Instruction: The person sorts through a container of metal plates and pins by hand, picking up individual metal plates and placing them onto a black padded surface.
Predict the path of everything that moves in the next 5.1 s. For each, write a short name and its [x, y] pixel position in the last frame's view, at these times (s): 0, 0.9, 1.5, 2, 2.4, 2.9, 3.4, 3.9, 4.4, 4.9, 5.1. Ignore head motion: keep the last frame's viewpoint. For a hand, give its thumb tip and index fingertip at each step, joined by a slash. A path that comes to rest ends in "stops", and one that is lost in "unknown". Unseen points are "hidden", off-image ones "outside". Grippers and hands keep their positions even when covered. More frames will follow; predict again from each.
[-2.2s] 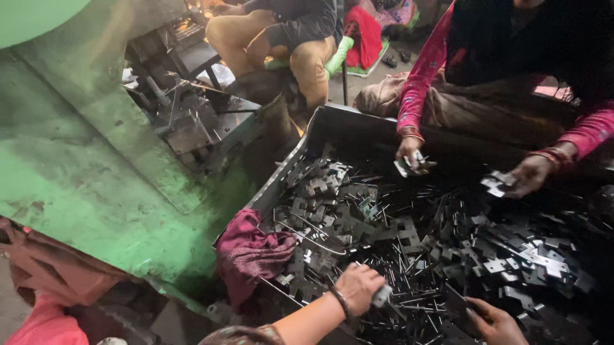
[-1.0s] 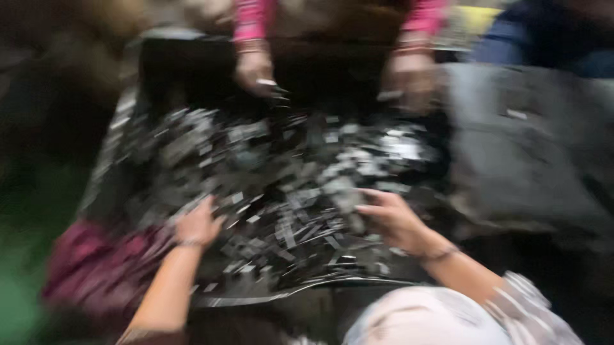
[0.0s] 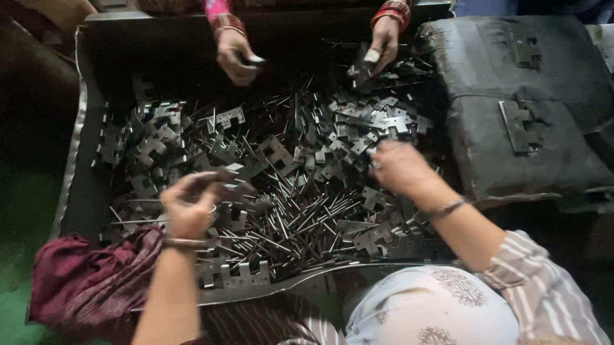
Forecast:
notched metal hinge plate: [376, 158] [380, 142] [340, 194] [332, 201] [310, 181] [336, 169] [520, 108] [501, 123] [501, 123] hidden hidden
notched metal hinge plate: [223, 186] [233, 221] [293, 241] [253, 216] [282, 219] [344, 176] [524, 110] [510, 120] [510, 120] hidden hidden
notched metal hinge plate: hidden hidden hidden hidden hidden hidden hidden [376, 161] [372, 164] [368, 164] [339, 176]
notched metal hinge plate: hidden hidden hidden hidden hidden hidden [315, 204] [242, 192] [267, 227] [286, 212] [309, 208]
left hand: [217, 184]/[217, 174] [237, 252]/[219, 207] [288, 235]/[291, 234] [244, 204]/[249, 201] [262, 204]/[276, 200] [319, 205]/[313, 190] [303, 215]/[308, 205] [256, 200]/[251, 187] [263, 240]/[262, 227] [265, 205]/[282, 188] [273, 188]/[304, 178]
right hand: [381, 170]/[381, 161] [390, 160]/[392, 143] [343, 199]/[336, 179] [338, 199]/[331, 185] [327, 195]/[311, 166] [354, 181]/[338, 160] [525, 119]/[527, 102] [385, 191]/[386, 177] [388, 170]/[387, 160] [367, 151]/[363, 142] [347, 181]/[338, 158]

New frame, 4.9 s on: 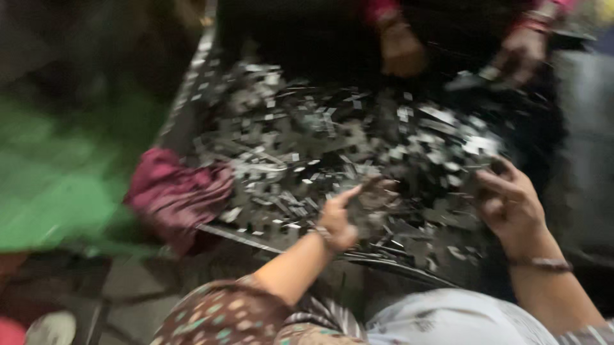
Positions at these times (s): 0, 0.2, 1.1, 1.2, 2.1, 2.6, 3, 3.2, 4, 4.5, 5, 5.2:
notched metal hinge plate: [477, 187] [428, 189] [382, 201] [395, 188] [391, 197] [385, 196] [386, 211] [409, 193] outside outside stops
notched metal hinge plate: [374, 198] [387, 206] [350, 186] [346, 176] [361, 185] [353, 180] [372, 201] [404, 198] outside outside stops
notched metal hinge plate: hidden hidden hidden hidden hidden hidden hidden hidden [342, 212] [344, 177] [375, 198] [370, 200]
left hand: [358, 184]/[379, 175] [365, 172]/[398, 174] [343, 169]/[364, 182] [360, 180]/[372, 180] [367, 184]/[386, 185] [361, 189]/[370, 181] [373, 198]/[386, 195] [398, 216]/[397, 184] [349, 218]/[343, 201] [345, 153]/[346, 163] [371, 193]/[380, 192] [368, 197]/[374, 196]
right hand: [483, 173]/[480, 164] [440, 194]/[440, 169] [383, 214]/[369, 195] [410, 202]/[405, 171] [405, 216]/[393, 183] [396, 216]/[387, 193] [386, 214]/[383, 191] [426, 206]/[422, 176] outside [465, 226]/[457, 208] [455, 231]/[447, 205] [444, 220]/[439, 201]

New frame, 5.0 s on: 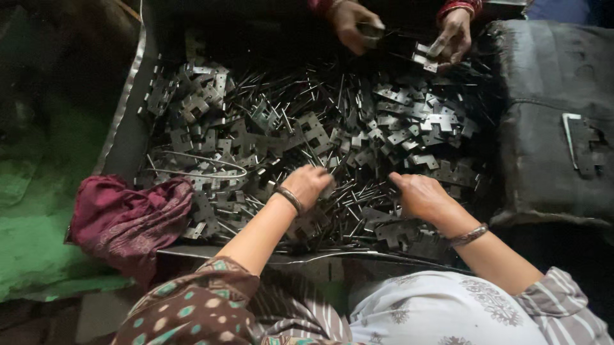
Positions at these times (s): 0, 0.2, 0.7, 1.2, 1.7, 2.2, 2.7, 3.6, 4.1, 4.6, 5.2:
notched metal hinge plate: [394, 187] [394, 185] [398, 195] [353, 194] [605, 107] [588, 146] [588, 146] [588, 146] [588, 146] hidden hidden
notched metal hinge plate: [326, 187] [323, 189] [308, 164] [335, 182] [608, 110] [596, 148] [596, 148] [596, 148] [596, 148] hidden hidden
notched metal hinge plate: hidden hidden hidden hidden hidden hidden [420, 149] hidden hidden [413, 169] [368, 190]
notched metal hinge plate: hidden hidden hidden hidden hidden [329, 166] [314, 189] [312, 206] [308, 194] [301, 177] [221, 174]
left hand: [321, 183]/[330, 180] [320, 187]/[326, 184] [321, 165]/[323, 160] [328, 169]/[351, 173] [324, 226]/[315, 208] [313, 170]/[319, 162] [302, 194]/[309, 185] [309, 200]/[310, 184] [317, 206]/[328, 193] [307, 182]/[305, 173] [240, 165]/[237, 156]
right hand: [405, 201]/[394, 179] [392, 194]/[384, 177] [404, 204]/[389, 188] [353, 213]/[345, 181] [595, 134]/[613, 108] [424, 168]/[421, 161] [416, 177]/[417, 171] [406, 206]/[392, 193] [390, 211]/[379, 199] [428, 160]/[427, 149] [370, 183]/[364, 169]

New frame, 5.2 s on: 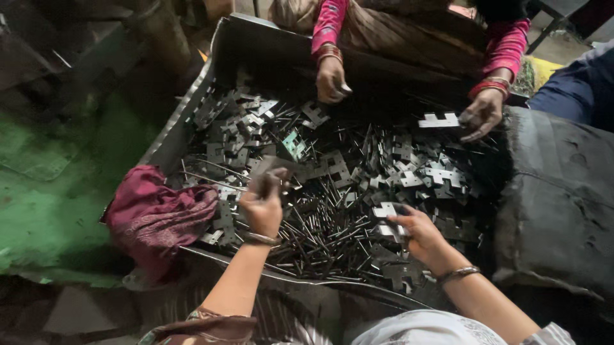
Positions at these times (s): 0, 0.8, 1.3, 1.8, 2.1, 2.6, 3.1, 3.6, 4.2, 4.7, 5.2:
notched metal hinge plate: [390, 219] [432, 205] [587, 211] [589, 222] [589, 222] [589, 222] [589, 222] hidden hidden hidden hidden
notched metal hinge plate: [273, 174] [437, 213] [590, 214] [597, 225] [597, 225] [597, 225] [597, 225] hidden hidden hidden hidden
notched metal hinge plate: hidden hidden hidden [411, 192] [405, 214] [407, 210] [394, 217] [400, 200] [423, 179] [592, 189] [593, 223]
notched metal hinge plate: hidden hidden [264, 214] [324, 181] [312, 194] [321, 202] [311, 201] [348, 217] [425, 185] [594, 193] [602, 225]
notched metal hinge plate: hidden hidden hidden hidden hidden hidden hidden hidden hidden [283, 171] [309, 190]
left hand: [278, 174]/[278, 165] [256, 205]/[252, 201] [262, 217]/[269, 207] [297, 159]/[309, 150] [322, 195]/[315, 185] [316, 209]/[317, 197] [325, 195]/[324, 192] [344, 202]/[352, 204] [309, 180]/[296, 168] [290, 174]/[288, 163] [294, 160]/[312, 158]
right hand: [388, 217]/[383, 204] [452, 208]/[437, 192] [578, 220]/[602, 202] [403, 198]/[409, 189] [418, 206]/[420, 197] [416, 200]/[413, 197] [402, 216]/[400, 201] [399, 214]/[394, 187] [430, 197]/[420, 179] [579, 221]/[596, 190] [387, 198]/[373, 177]

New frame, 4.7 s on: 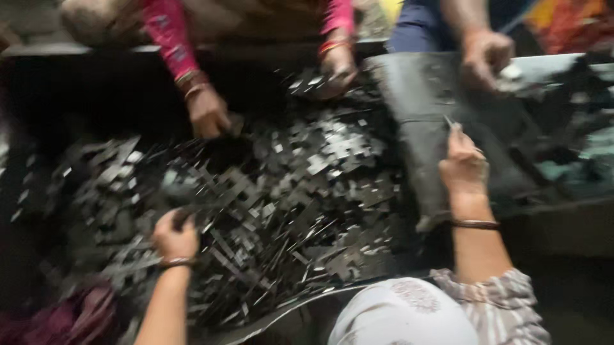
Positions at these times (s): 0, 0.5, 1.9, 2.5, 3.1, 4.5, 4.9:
notched metal hinge plate: [452, 126] [461, 157] [461, 157] hidden hidden hidden hidden
notched metal hinge plate: [455, 128] [467, 156] [467, 156] hidden hidden hidden hidden
notched metal hinge plate: hidden [274, 190] [298, 230] [277, 241] [281, 211] [486, 161] hidden
notched metal hinge plate: [182, 218] [195, 244] [218, 265] [267, 256] [287, 216] [489, 162] hidden
notched metal hinge plate: hidden hidden hidden hidden hidden [295, 220] [335, 199]
notched metal hinge plate: hidden hidden hidden hidden hidden [202, 248] [285, 237]
left hand: [192, 217]/[185, 208] [165, 220]/[186, 207] [213, 241]/[220, 237] [244, 235]/[271, 224] [191, 275]/[176, 279] [215, 257]/[211, 220] [277, 246]/[276, 236]
right hand: [455, 154]/[457, 123] [296, 201]/[276, 187] [308, 216]/[309, 208] [293, 241]/[280, 231] [309, 210]/[298, 194] [320, 247]/[302, 226] [336, 204]/[329, 199]

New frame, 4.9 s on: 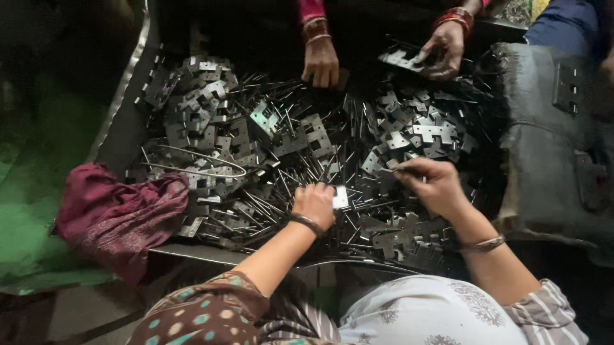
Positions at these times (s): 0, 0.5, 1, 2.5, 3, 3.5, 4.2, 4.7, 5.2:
maroon cloth: [119, 217] [119, 217] [95, 230] [126, 220] stops
notched metal hinge plate: [403, 174] [364, 167] hidden hidden hidden hidden [384, 175] hidden hidden
notched metal hinge plate: [336, 197] [341, 172] hidden hidden hidden hidden [385, 184] hidden hidden
left hand: [326, 203]/[327, 193] [343, 171]/[363, 172] [164, 215]/[141, 211] outside outside [179, 243]/[162, 241] [229, 216]/[216, 192] [201, 226]/[187, 209] [198, 194]/[170, 178]
right hand: [402, 179]/[396, 172] [364, 186]/[362, 149] [175, 245]/[148, 211] [225, 220]/[215, 196] unknown

